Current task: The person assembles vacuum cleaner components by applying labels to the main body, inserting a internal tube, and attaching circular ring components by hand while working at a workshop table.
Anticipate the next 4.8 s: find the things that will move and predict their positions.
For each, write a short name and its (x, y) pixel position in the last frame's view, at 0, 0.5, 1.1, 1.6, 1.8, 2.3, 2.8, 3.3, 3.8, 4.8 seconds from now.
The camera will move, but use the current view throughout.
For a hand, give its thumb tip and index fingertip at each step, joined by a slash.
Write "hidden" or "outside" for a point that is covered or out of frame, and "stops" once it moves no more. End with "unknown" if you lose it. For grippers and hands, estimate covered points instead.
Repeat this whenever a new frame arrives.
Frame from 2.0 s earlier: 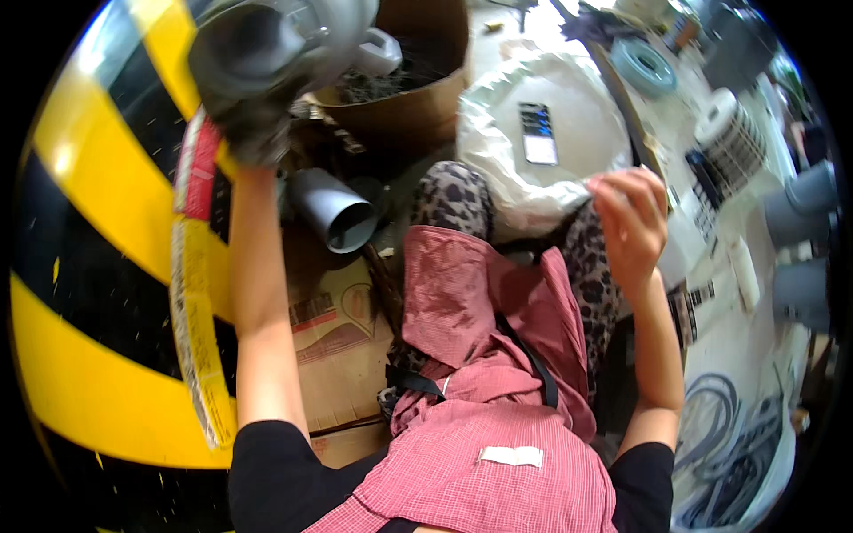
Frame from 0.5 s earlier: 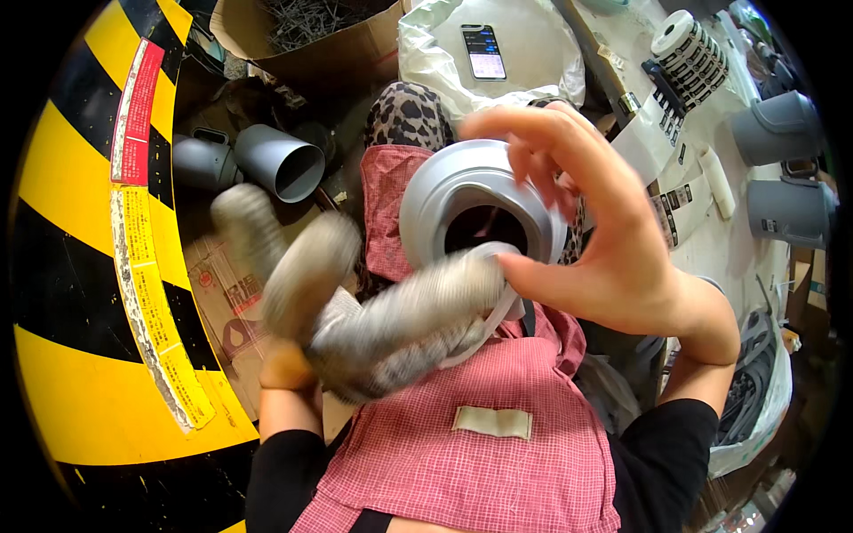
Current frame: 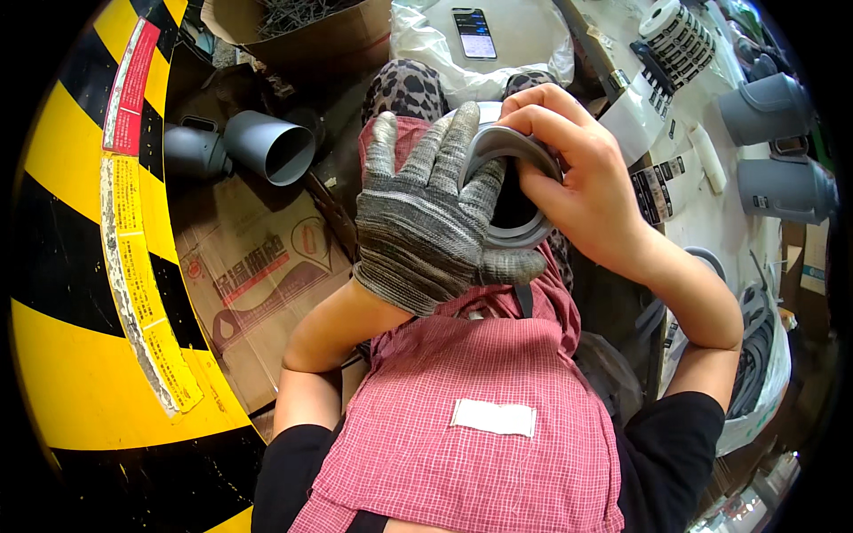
grey thermos body: (496, 180) (510, 177) (505, 181) (440, 158) (458, 166) (459, 170) (485, 167) (486, 171) (479, 180) (455, 164)
translucent sealing ring: (513, 144) (513, 138) (507, 175) hidden hidden hidden hidden hidden hidden hidden
rectangular barcode sticker: hidden hidden hidden (668, 167) (668, 167) (664, 175) (665, 172) (578, 258) (516, 245) (473, 248)
left hand: (523, 245)/(493, 145) (527, 228)/(501, 139) (532, 235)/(498, 118) outside (448, 21)/(454, 29) (449, 30)/(455, 39) (465, 91)/(455, 58) (482, 295)/(479, 219) (486, 273)/(490, 226) (409, 52)/(422, 30)
right hand: (532, 159)/(503, 124) (538, 189)/(545, 182) (532, 246)/(525, 217) (661, 169)/(673, 165) (665, 164)/(672, 159) (663, 174)/(666, 170) (666, 171)/(672, 164) (583, 254)/(585, 238) (521, 238)/(532, 210) (660, 90)/(660, 82)

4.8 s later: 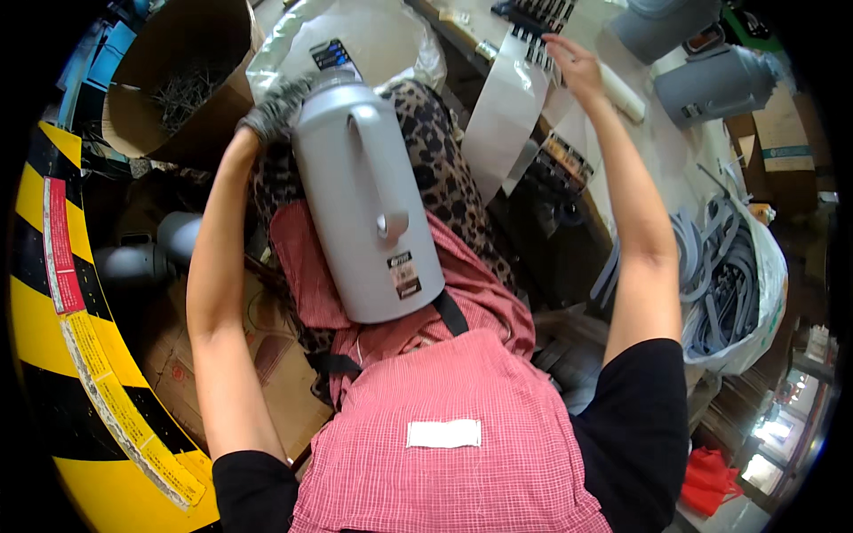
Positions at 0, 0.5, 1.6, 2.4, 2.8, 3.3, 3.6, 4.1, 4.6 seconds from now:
grey thermos body: (364, 197) (350, 208) (353, 179) (361, 190) (367, 197) (365, 198) (360, 201) (293, 258) (301, 221)
narrow black brand sticker: hidden (542, 56) (364, 136) (363, 137) (368, 139) (363, 139) (352, 145) hidden hidden
left hand: (283, 107)/(290, 80) (277, 101)/(286, 93) (330, 145)/(341, 135) (352, 133)/(342, 137) (349, 131)/(336, 139) (349, 125)/(329, 143) (307, 129)/(294, 130) (165, 200)/(190, 158) (134, 187)/(145, 122)
right hand: (546, 43)/(545, 35) (534, 46)/(535, 39) (377, 126)/(381, 122) (382, 129)/(389, 130) (383, 132)/(389, 131) (374, 132)/(385, 127) (391, 121)/(412, 84) (395, 183)/(393, 171) (542, 254)/(544, 241)

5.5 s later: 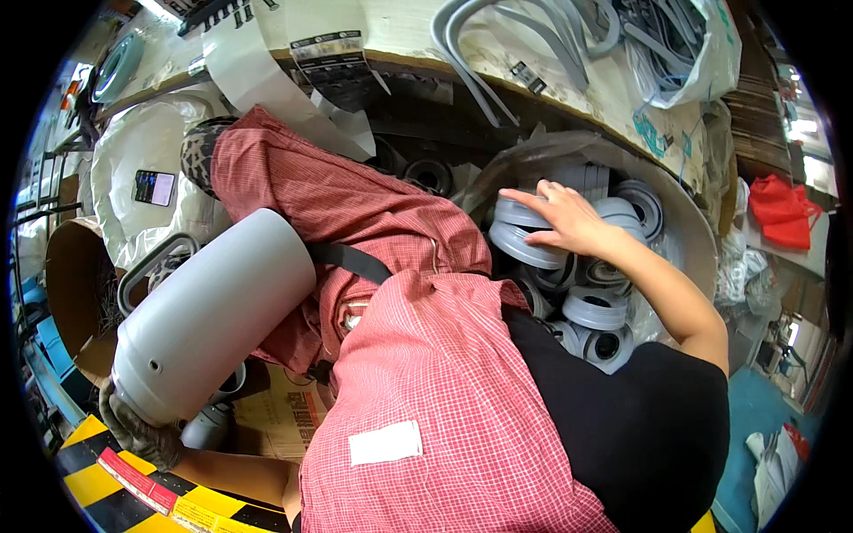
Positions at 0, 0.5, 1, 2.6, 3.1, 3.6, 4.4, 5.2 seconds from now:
grey thermos body: (213, 317) (203, 296) (195, 265) (247, 287) (258, 333) (221, 335) (199, 360) (194, 370)
round grey base cap: (530, 213) (560, 211) (385, 188) (347, 152) (368, 239) (306, 236) (264, 246) hidden
grey U-shaped carry handle: hidden hidden hidden hidden hidden outside outside (94, 231)
left hand: (131, 397)/(108, 381) (181, 383)/(138, 396) (183, 362)/(155, 358) (196, 374)/(176, 377) (165, 433)/(147, 422) (196, 462)/(143, 406) (159, 483)/(135, 457) (253, 408)/(181, 422)
right hand: (531, 236)/(507, 189) (567, 218)/(558, 203) (431, 205)/(409, 180) (351, 36)/(242, 24) (355, 97)/(323, 74) outside outside (148, 143)/(114, 133)

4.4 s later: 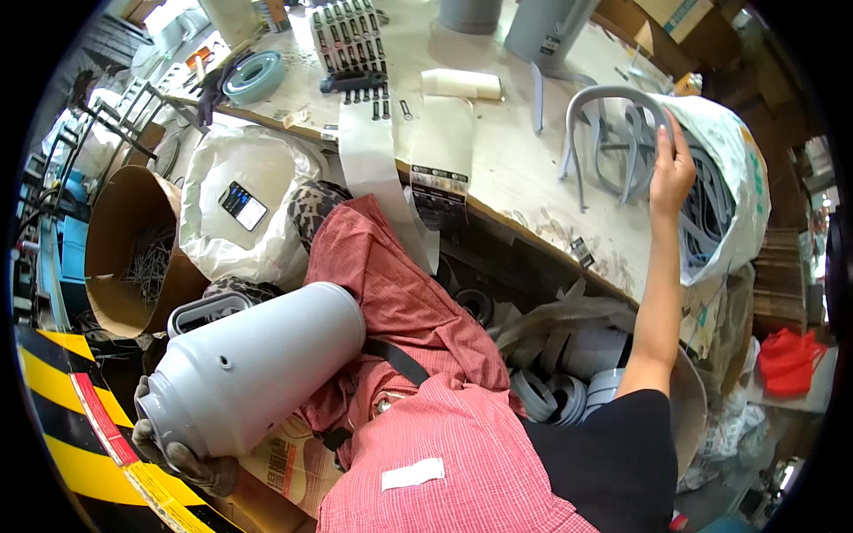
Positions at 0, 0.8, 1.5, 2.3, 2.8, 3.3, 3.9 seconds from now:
grey thermos body: (253, 370) (277, 378) (322, 400) (324, 404) (300, 399) (234, 317) outside
grey U-shaped carry handle: (616, 93) (224, 224) (219, 297) (219, 303) (216, 286) (204, 435) outside
left hand: (161, 440)/(142, 405) (310, 426)/(241, 410) (250, 385)/(254, 348) (255, 396)/(253, 360) (277, 409)/(268, 394) (151, 359)/(148, 321) (259, 383)/(261, 373)
right hand: (663, 125)/(666, 107) (327, 206)/(289, 169) (336, 299)/(318, 227) (346, 310)/(323, 242) (350, 317)/(326, 242) (232, 240)/(227, 266) (541, 8)/(570, 10)

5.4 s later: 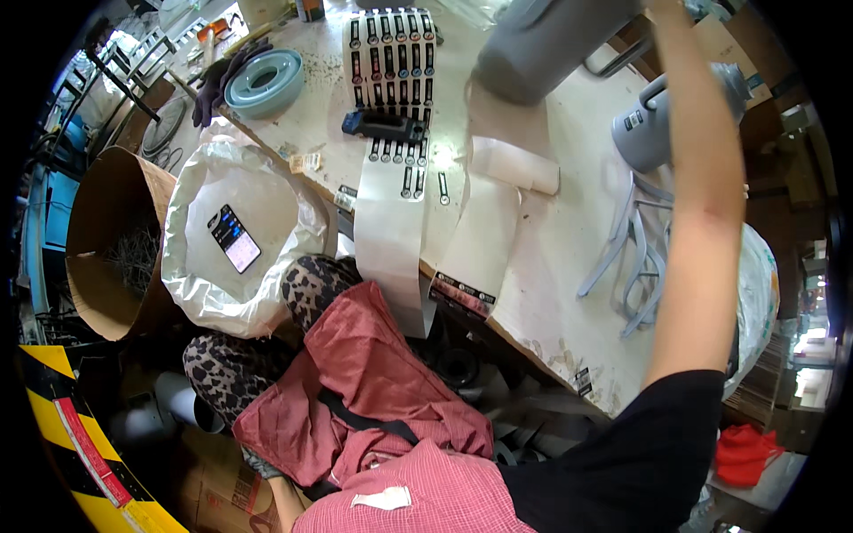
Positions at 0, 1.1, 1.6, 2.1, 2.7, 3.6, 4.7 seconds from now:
grey thermos body: (187, 400) (187, 400) (170, 420) (291, 448) (261, 465) (98, 374) (254, 469)
thin grey plastic stem: hidden hidden (101, 338) (212, 378) (241, 471) hidden hidden
left hand: (254, 432)/(256, 426) (210, 425)/(221, 418) (217, 460)/(216, 450) (273, 473)/(269, 451) (264, 467)/(209, 384) unknown
right hand: outside (536, 62)/(521, 45) (268, 308)/(246, 292) (259, 430)/(229, 389) (250, 487)/(246, 469) (272, 212)/(274, 207) (243, 450)/(210, 439)

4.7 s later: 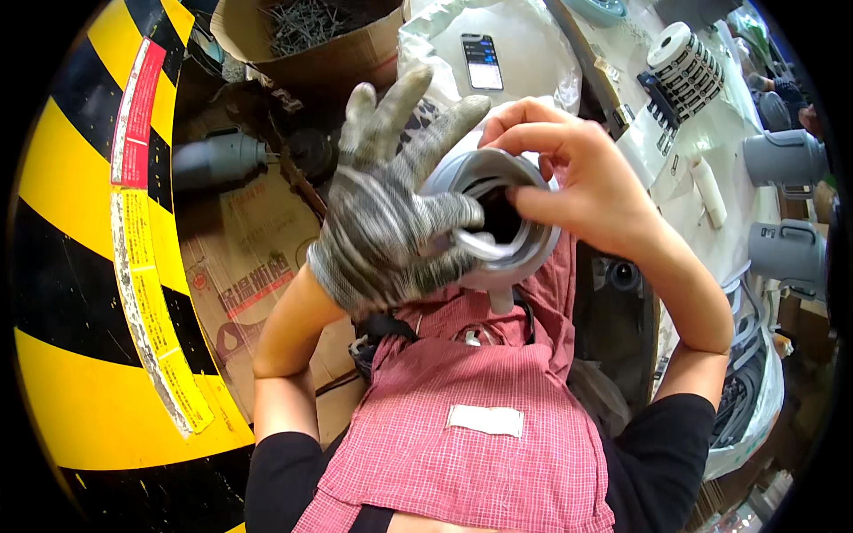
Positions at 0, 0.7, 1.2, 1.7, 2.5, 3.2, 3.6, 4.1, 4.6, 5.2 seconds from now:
grey thermos body: (496, 220) (518, 211) (506, 231) (527, 238) (549, 245) (521, 221) (531, 229) (517, 234) (524, 239) (537, 236)
translucent sealing ring: (493, 213) (523, 199) (502, 223) (531, 240) (564, 338) (530, 214) (532, 223) (516, 204) (525, 227) (550, 258)
left hand: (480, 229)/(469, 185) (523, 246)/(497, 177) (533, 271)/(539, 228) (534, 255)/(541, 185) (529, 307)/(546, 267) (529, 285)/(517, 201) (542, 283)/(520, 202) (531, 258)/(510, 203) (533, 256)/(530, 187) (533, 292)/(566, 267)
right hand: (525, 188)/(489, 150) (545, 226)/(549, 216) (532, 268)/(525, 247) (551, 262)/(552, 250) (569, 309)/(587, 271) (538, 218)/(535, 189) (556, 267)/(561, 248) (538, 228)/(534, 226) (542, 257)/(543, 244) (584, 251)/(576, 229)

